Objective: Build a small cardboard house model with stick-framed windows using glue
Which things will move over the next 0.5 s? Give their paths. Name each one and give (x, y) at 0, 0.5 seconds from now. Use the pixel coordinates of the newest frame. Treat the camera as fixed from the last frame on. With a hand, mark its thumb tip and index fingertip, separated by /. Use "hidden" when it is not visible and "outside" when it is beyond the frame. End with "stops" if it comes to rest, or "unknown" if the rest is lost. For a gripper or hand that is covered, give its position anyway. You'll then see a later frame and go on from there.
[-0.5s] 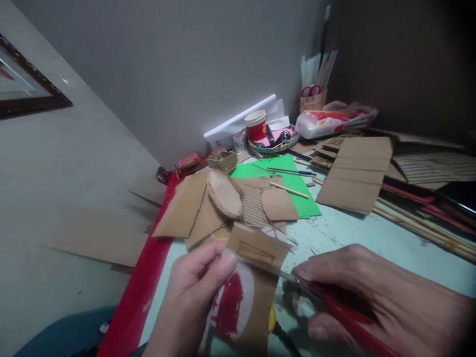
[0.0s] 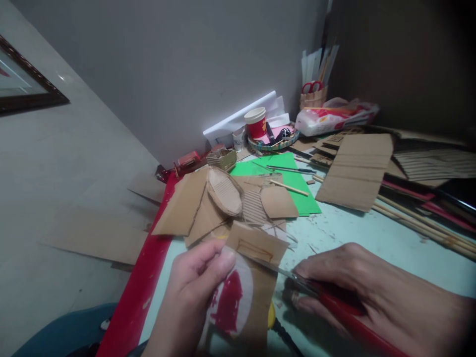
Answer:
right hand: (294, 307)/(323, 325) (298, 283)/(313, 316)

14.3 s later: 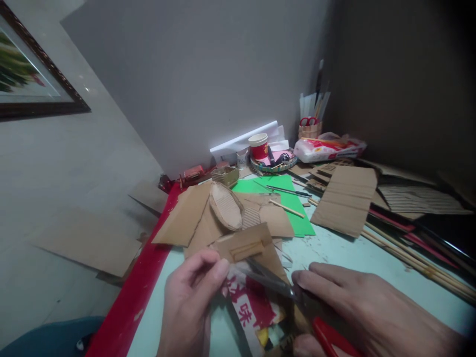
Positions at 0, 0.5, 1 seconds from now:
cardboard piece with red and white print: (257, 293) (252, 306) (262, 293)
left hand: (229, 257)/(220, 264) (232, 254)/(226, 273) (241, 256)/(229, 276)

